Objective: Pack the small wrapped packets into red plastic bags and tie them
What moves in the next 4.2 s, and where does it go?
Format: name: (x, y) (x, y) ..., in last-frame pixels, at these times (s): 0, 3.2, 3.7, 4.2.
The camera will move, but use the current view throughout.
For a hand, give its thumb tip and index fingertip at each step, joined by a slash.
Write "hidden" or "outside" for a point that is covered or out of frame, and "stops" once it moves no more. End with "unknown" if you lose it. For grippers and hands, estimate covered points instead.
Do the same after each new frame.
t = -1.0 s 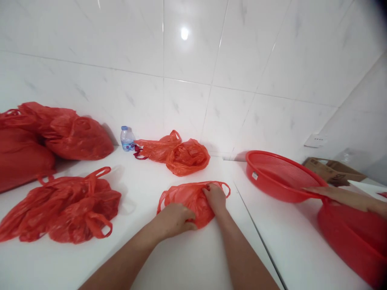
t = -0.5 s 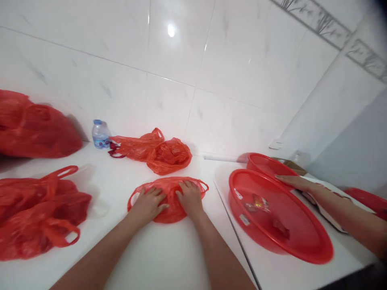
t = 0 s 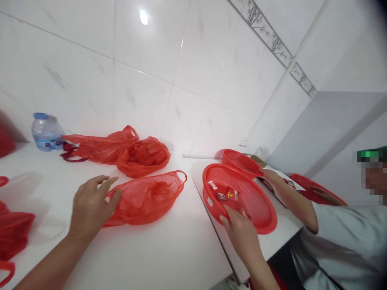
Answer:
red plastic bag: (144, 200) (151, 200) stops
red plastic colander basket: (238, 199) (232, 210) stops
left hand: (120, 189)/(117, 179) (115, 200)/(114, 195) stops

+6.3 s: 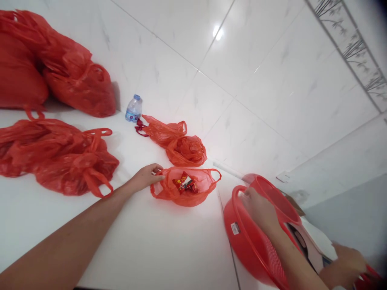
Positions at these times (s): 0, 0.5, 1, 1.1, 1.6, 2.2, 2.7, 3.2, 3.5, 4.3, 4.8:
red plastic bag: (186, 186) (184, 188) (184, 186) (184, 186) (184, 187) (203, 191) (197, 191) (185, 187) (191, 183) (184, 189) (183, 190)
left hand: (164, 176)/(163, 172) (164, 177)/(163, 172) (164, 177)/(163, 172) (164, 176)/(163, 171) (160, 185)/(155, 169) (200, 125)/(206, 111) (196, 137)/(193, 113) (177, 180)/(165, 157) (186, 166)/(184, 161) (181, 168)/(181, 169) (181, 169)/(181, 175)

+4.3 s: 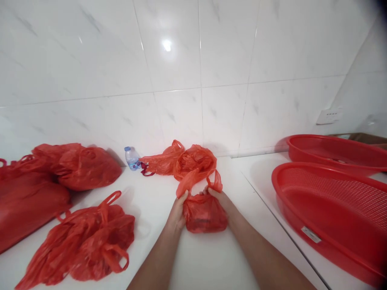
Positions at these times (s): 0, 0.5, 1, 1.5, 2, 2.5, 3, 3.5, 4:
red plastic bag: (204, 211) (201, 215) (204, 219) (203, 220) (202, 219) (206, 219) (211, 220) (211, 228) (211, 226)
left hand: (189, 191)/(191, 192) (189, 193)/(193, 199) (203, 203)/(202, 194) (192, 193)/(198, 194) (190, 192)/(195, 195) (198, 197)/(201, 190) (203, 222)/(209, 215) (217, 248)/(216, 228) (214, 233)/(212, 222)
right hand: (210, 189)/(208, 188) (208, 187)/(202, 205) (203, 192)/(208, 204) (206, 190)/(199, 191) (199, 204)/(198, 190) (205, 198)/(203, 196) (215, 191)/(216, 187) (213, 190)/(212, 191) (212, 190)/(210, 195)

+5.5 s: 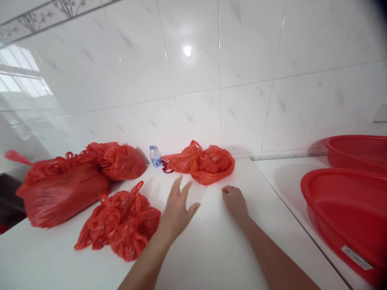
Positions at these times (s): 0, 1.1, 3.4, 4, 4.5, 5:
red plastic bag: hidden (222, 161) (249, 185) (211, 204) (218, 195) (217, 194)
left hand: (194, 202)/(190, 182) (219, 185)/(213, 176) (210, 179)/(211, 168) (197, 187)/(206, 186) (197, 190)/(193, 183) (203, 191)/(205, 190)
right hand: (225, 192)/(222, 192) (230, 167)/(228, 166) (263, 175)/(245, 176) (224, 212)/(218, 210) (252, 200)/(241, 195) (233, 203)/(228, 199)

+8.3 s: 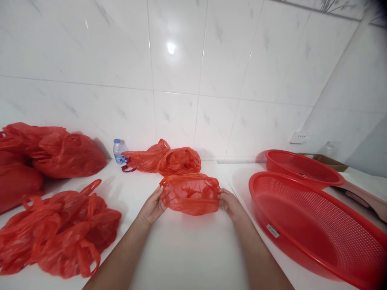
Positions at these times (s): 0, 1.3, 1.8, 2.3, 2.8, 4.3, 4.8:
red plastic bag: (190, 194) (189, 190) (187, 198) (189, 206) (189, 205) (185, 199) (185, 198)
left hand: (165, 188)/(168, 184) (166, 188)/(170, 182) (159, 183)/(158, 177) (178, 209)/(184, 193) (180, 199)/(178, 195) (170, 193)/(169, 190) (171, 193)/(171, 193)
right hand: (218, 197)/(220, 195) (217, 187)/(220, 182) (195, 212)/(197, 197) (196, 222)/(197, 196) (220, 185)/(218, 188) unknown

